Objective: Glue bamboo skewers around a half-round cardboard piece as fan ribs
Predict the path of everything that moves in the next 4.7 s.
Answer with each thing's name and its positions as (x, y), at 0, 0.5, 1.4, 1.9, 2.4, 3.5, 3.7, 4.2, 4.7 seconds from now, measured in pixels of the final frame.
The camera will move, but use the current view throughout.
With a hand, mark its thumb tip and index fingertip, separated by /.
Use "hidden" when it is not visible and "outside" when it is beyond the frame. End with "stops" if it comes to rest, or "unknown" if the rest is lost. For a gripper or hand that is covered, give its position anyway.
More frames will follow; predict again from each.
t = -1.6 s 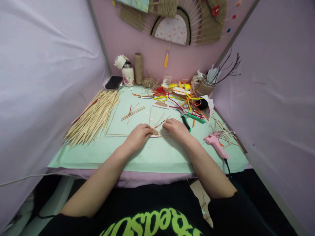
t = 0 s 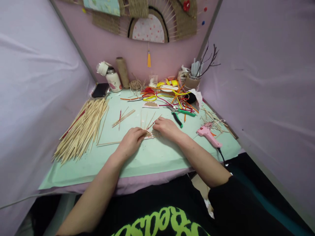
plain bamboo skewer: (150, 131) (155, 128) (164, 124) stops
left hand: (145, 136)/(148, 134) (150, 128)/(153, 127) (154, 128)/(152, 131) (154, 129)/(152, 132) (153, 129)/(152, 132) (152, 131)/(152, 129) stops
right hand: (155, 129)/(156, 131) (155, 129)/(155, 130) (177, 119)/(173, 120) (175, 118)/(172, 120) stops

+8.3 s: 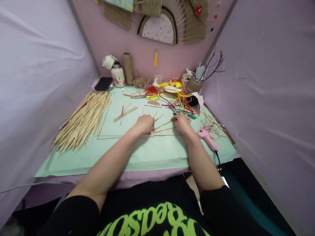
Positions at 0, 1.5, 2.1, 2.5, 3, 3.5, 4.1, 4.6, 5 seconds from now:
pink hot glue gun: (207, 137) (207, 137) (207, 137) (207, 137) (207, 137) (207, 137) (206, 133) (206, 134) (212, 129)
red-marked bamboo skewer: (158, 119) (158, 119) (158, 119) (158, 119) (158, 119) (158, 119) (161, 117) (145, 118) (135, 115)
left hand: (152, 129)/(151, 128) (152, 129)/(151, 128) (151, 129)/(151, 129) (152, 129)/(151, 128) (153, 128)/(151, 128) (152, 117)/(152, 117) (156, 118)/(154, 117) (145, 110)/(144, 114) (136, 109)/(136, 113)
right hand: (177, 121)/(170, 120) (177, 121)/(170, 120) (177, 121)/(170, 121) (177, 121)/(170, 120) (177, 120)/(171, 119) (201, 124)/(199, 121) (207, 136)/(207, 134) (203, 138)/(207, 137) (209, 134)/(210, 134)

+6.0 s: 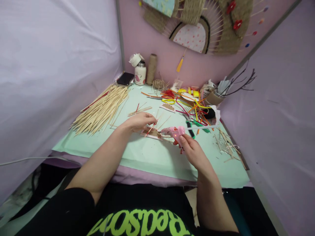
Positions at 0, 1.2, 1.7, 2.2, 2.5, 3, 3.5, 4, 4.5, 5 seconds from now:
pink hot glue gun: (176, 134) (176, 133) (176, 133) (197, 135) (218, 147) (217, 152) stops
red-marked bamboo skewer: (153, 126) (153, 126) (153, 126) (154, 124) (160, 122) (174, 120) (171, 123) (172, 124) stops
left hand: (158, 123)/(156, 124) (158, 124)/(156, 124) (159, 124)/(156, 125) (159, 122)/(156, 123) (163, 120)/(160, 122) (170, 122)/(168, 124) (168, 123)/(165, 124) (167, 126)/(164, 128) stops
right hand: (179, 136)/(176, 143) (178, 135)/(177, 143) (179, 134)/(177, 143) (198, 141)/(194, 138) (215, 149)/(218, 146) (179, 120)/(181, 114) (178, 115)/(179, 116) (179, 116)/(179, 117) (177, 117)/(178, 117) (178, 120)/(177, 121)

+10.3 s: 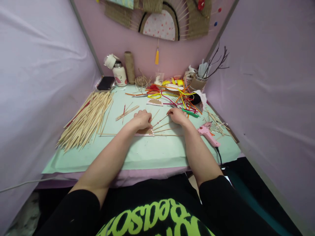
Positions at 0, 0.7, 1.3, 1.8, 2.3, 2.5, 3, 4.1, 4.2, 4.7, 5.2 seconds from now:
pink hot glue gun: (207, 134) (207, 134) (207, 134) (207, 134) (207, 134) (207, 134) hidden (160, 127) stops
plain bamboo skewer: (156, 115) (156, 115) (156, 115) (156, 115) (156, 115) (157, 115) (137, 94) (121, 97) stops
left hand: (152, 127)/(149, 123) (152, 127)/(150, 123) (152, 127)/(150, 123) (151, 123)/(149, 121) (152, 118)/(150, 120) (152, 116)/(152, 118) (144, 98)/(143, 101) (141, 99)/(141, 101) stops
right hand: (171, 114)/(166, 115) (170, 114)/(167, 115) (174, 111)/(169, 110) (175, 110)/(170, 110) (173, 111)/(169, 110) (177, 109)/(174, 108) unknown

